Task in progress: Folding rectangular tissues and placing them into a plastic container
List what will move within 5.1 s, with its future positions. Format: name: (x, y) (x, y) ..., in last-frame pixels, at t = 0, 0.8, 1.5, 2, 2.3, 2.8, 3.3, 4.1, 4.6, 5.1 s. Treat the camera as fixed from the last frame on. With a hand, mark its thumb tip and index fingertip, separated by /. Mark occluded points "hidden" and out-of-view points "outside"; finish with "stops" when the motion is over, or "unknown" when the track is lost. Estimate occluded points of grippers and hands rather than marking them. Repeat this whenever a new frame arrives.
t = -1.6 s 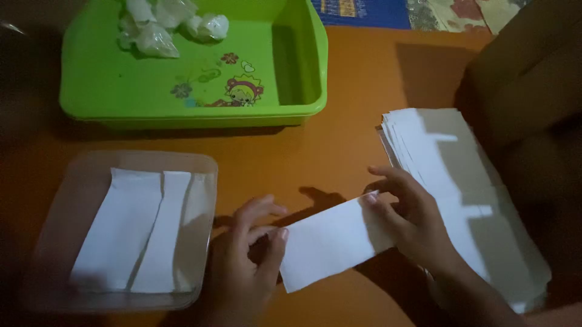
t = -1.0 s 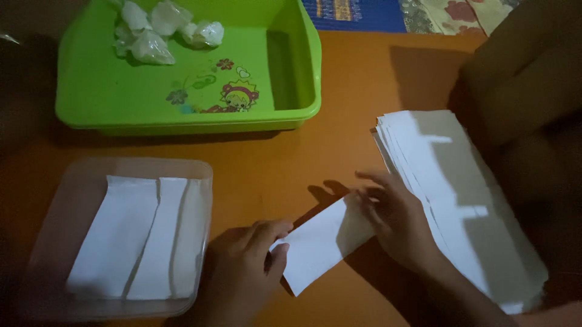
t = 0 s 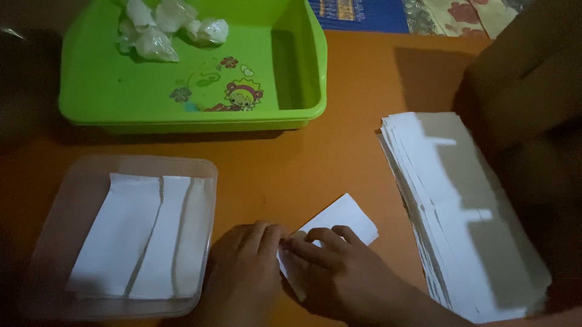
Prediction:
folded white tissue: (329, 227) (314, 243) (320, 245) (325, 229) (313, 244) (322, 243) (323, 232) (321, 244) (313, 244) (323, 244)
left hand: (283, 247)/(284, 237) (276, 257)/(281, 242) (276, 255)/(278, 239) (290, 275)/(282, 237) (281, 255)/(281, 239) (281, 257)/(282, 236) (284, 256)/(284, 232) (285, 262)/(284, 236) (279, 259)/(283, 236) (276, 261)/(281, 236)
right hand: (284, 269)/(281, 251) (311, 263)/(323, 256) (321, 251)/(302, 216) (288, 295)/(289, 250) (309, 269)/(311, 243) (343, 229)/(337, 196) (299, 291)/(289, 245) (335, 240)/(330, 206) (322, 265)/(310, 233) (359, 216)/(350, 191)

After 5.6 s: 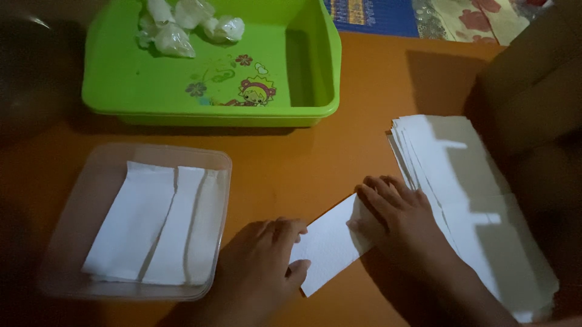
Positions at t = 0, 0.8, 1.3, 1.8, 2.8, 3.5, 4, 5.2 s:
folded white tissue: (333, 242) (333, 245) (347, 251) (196, 209) (200, 222) (206, 234) (206, 239) (187, 226)
left hand: (301, 263)/(302, 234) (312, 260)/(308, 211) (295, 275)/(302, 227) (155, 235)/(133, 168) (178, 256)/(179, 215) (176, 252)/(164, 259) (183, 251)/(162, 262) (336, 281)/(322, 276)
right hand: (353, 222)/(358, 190) (363, 227)/(362, 197) (393, 223)/(397, 207) (219, 165)/(225, 139) (220, 180)/(195, 151) (212, 193)/(196, 187) (201, 195)/(194, 194) (340, 230)/(333, 218)

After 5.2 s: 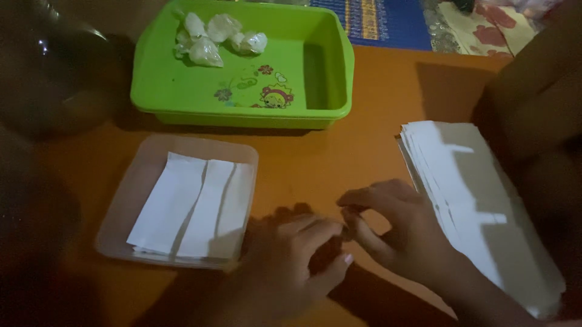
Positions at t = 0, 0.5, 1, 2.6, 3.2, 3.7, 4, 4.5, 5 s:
left hand: (345, 256)/(333, 253) (341, 214)/(321, 230) (319, 225)/(295, 242) (326, 245)/(301, 259) (322, 244)/(299, 261) (324, 237)/(300, 251) (358, 241)/(334, 254) (442, 220)/(433, 217) (446, 217)/(442, 200)
right hand: (349, 215)/(343, 204) (394, 228)/(384, 214) (400, 236)/(390, 227) (419, 247)/(407, 245) (432, 249)/(409, 242) unknown

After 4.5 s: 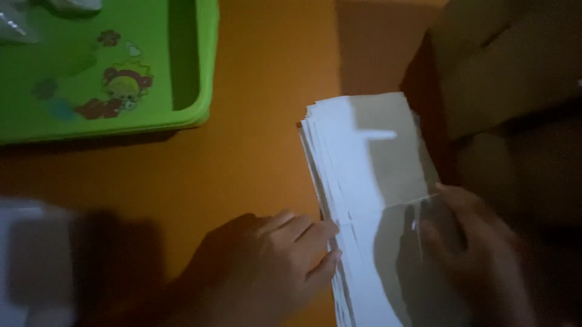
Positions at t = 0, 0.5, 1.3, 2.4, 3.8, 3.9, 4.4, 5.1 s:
white tissue with center seam: (391, 209) (391, 209) (402, 208) (404, 197) (365, 210) (367, 208) (396, 207) (382, 186)
left hand: (333, 249)/(323, 245) (355, 227)/(352, 205) (366, 213)/(365, 212) (366, 208)/(364, 200) (328, 241)/(333, 205) (333, 241)/(336, 204) (363, 268)/(373, 241) (364, 192)/(361, 150)
right hand: (430, 227)/(435, 189) (414, 228)/(424, 185) (421, 245)/(440, 196) (418, 251)/(449, 203) (430, 214)/(413, 185) (423, 205)/(414, 174) (445, 207)/(480, 139) (416, 199)/(444, 159)

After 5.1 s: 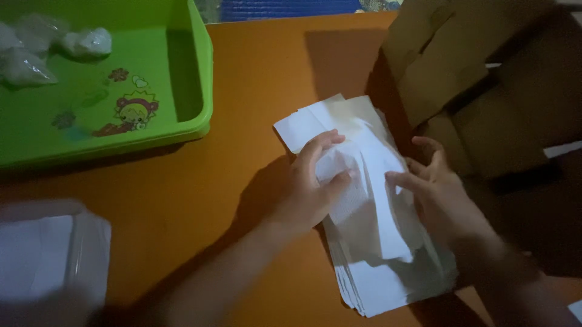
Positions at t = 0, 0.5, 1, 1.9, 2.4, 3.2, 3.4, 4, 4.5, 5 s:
white tissue with center seam: (364, 168) (370, 179) (369, 182) (378, 180) (388, 191) (344, 232) (274, 238) (245, 230) (250, 236) (245, 236)
left hand: (349, 172)/(342, 139) (358, 186)/(352, 154) (340, 191)/(345, 174) (349, 178)/(351, 150) (358, 175)/(360, 136) (246, 274)/(231, 204) (190, 268)/(168, 210) (203, 239)/(170, 200) (209, 243)/(188, 207) (198, 232)/(172, 199)
right hand: (393, 175)/(412, 142) (411, 196)/(435, 159) (405, 194)/(419, 170) (419, 210)/(425, 184) (430, 195)/(436, 163) (393, 244)/(408, 167) (328, 244)/(329, 189) (283, 223)/(281, 189) (295, 225)/(298, 191) (293, 232)/(300, 196)

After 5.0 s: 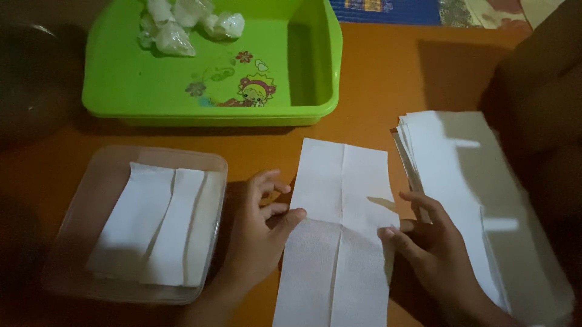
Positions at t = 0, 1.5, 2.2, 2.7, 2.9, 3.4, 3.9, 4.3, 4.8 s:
white tissue with center seam: (341, 225) (337, 235) (365, 289) (336, 266) (336, 266) (336, 267) (339, 266) (338, 263) (342, 257)
left hand: (302, 211)/(279, 176) (314, 222)/(314, 219) (329, 265)/(319, 207) (306, 217)/(297, 182) (301, 214)/(296, 183) (296, 215)/(295, 180) (300, 223)/(296, 191) (289, 234)/(286, 213) (280, 239)/(286, 215)
right hand: (386, 232)/(397, 199) (393, 237)/(383, 231) (417, 246)/(412, 261) (381, 236)/(386, 206) (382, 236)/(386, 206) (379, 239)/(389, 201) (381, 234)/(388, 201) (370, 262)/(361, 227) (310, 269)/(298, 220)

